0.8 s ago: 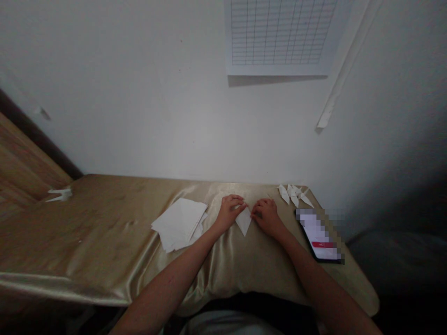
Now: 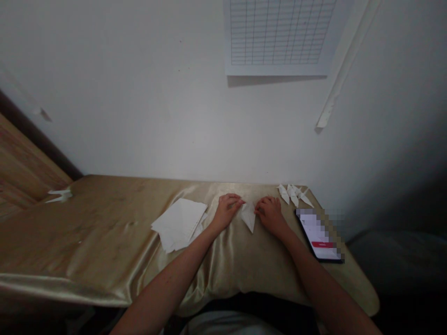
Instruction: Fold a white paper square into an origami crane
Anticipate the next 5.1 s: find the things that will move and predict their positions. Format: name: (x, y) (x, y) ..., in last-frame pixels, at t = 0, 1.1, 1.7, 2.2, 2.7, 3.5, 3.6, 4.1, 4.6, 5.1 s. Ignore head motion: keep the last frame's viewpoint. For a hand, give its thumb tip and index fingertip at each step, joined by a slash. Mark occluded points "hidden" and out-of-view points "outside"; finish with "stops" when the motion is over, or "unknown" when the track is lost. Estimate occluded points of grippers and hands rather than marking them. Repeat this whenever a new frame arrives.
folded white origami paper: (249, 216) (250, 216) (248, 217) (248, 216) (248, 216) (249, 220) (249, 221) (248, 226) (248, 230) (248, 232)
left hand: (241, 202)/(244, 202) (245, 214)/(244, 214) (245, 217)/(242, 216) (246, 217)/(242, 216) (245, 217)/(242, 216) (245, 213)/(244, 214) stops
right hand: (257, 211)/(255, 212) (257, 213)/(255, 213) (252, 216)/(254, 214) (245, 225)/(252, 213) (250, 222)/(253, 213) (253, 212)/(252, 213) stops

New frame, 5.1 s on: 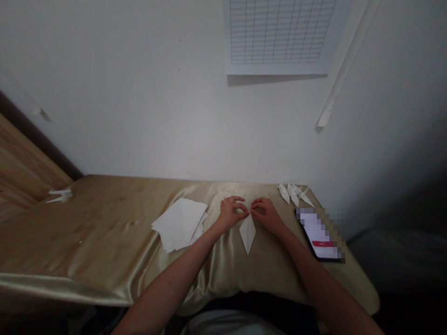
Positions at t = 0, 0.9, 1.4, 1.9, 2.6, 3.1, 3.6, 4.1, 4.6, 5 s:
folded white origami paper: (248, 232) (247, 222) stops
left hand: (248, 213)/(247, 213) (245, 208)/(244, 209) (243, 214)/(244, 203) (243, 220)/(247, 213) (242, 223)/(246, 213) (247, 232)/(246, 211) (248, 235)/(244, 209) (242, 222)/(244, 209) (242, 222)/(243, 220) (242, 223)/(245, 212)
right hand: (251, 211)/(251, 212) (251, 212)/(251, 212) (251, 215)/(252, 216) (250, 216)/(251, 214) (250, 219)/(249, 216) (251, 222)/(249, 216) (250, 236)/(250, 217) (251, 227)/(250, 218) (251, 221)/(250, 222) (251, 221)/(249, 215)

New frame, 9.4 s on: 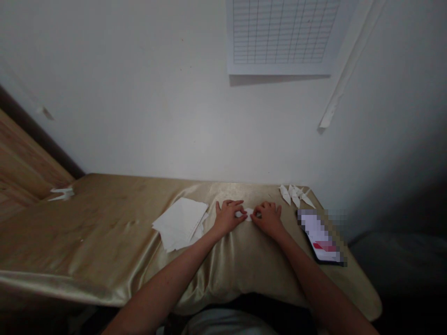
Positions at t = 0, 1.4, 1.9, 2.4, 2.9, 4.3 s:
left hand: (246, 216)/(245, 215) (242, 218)/(245, 215) (244, 217)/(244, 213) (240, 218)/(245, 213) (245, 217)/(248, 210) (236, 217)/(248, 211)
right hand: (251, 215)/(254, 216) (258, 216)/(253, 215) (253, 217)/(253, 213) (260, 217)/(253, 210) (253, 214)/(255, 209) (255, 216)/(249, 216)

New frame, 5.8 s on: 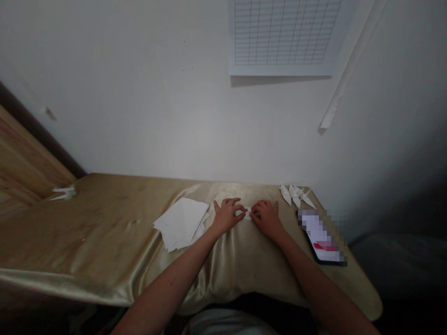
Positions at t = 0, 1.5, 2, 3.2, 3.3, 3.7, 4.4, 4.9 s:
left hand: (245, 215)/(246, 212) (247, 216)/(246, 212) (243, 215)/(246, 212) (245, 216)/(246, 211) (244, 216)/(246, 211) (242, 216)/(246, 211) (242, 215)/(245, 208) (243, 211)/(245, 201)

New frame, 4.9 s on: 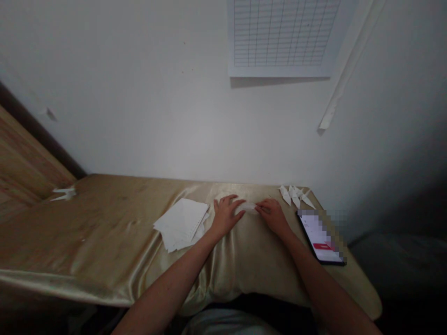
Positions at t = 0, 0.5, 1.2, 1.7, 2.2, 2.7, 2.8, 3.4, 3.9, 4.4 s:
left hand: (243, 212)/(245, 202) (246, 216)/(250, 207) (248, 219)/(252, 215) (250, 219)/(250, 216) (248, 215)/(248, 215) (249, 215)/(249, 213) (249, 216)/(249, 212) (248, 215)/(250, 213) (244, 216)/(250, 213) (244, 216)/(250, 214)
right hand: (256, 207)/(254, 207) (257, 211)/(253, 212) (256, 216)/(253, 218) (257, 214)/(255, 216) (257, 212)/(258, 215) (256, 213)/(257, 215) (256, 214)/(256, 212) (256, 214)/(253, 209) (261, 216)/(252, 208) (265, 217)/(254, 208)

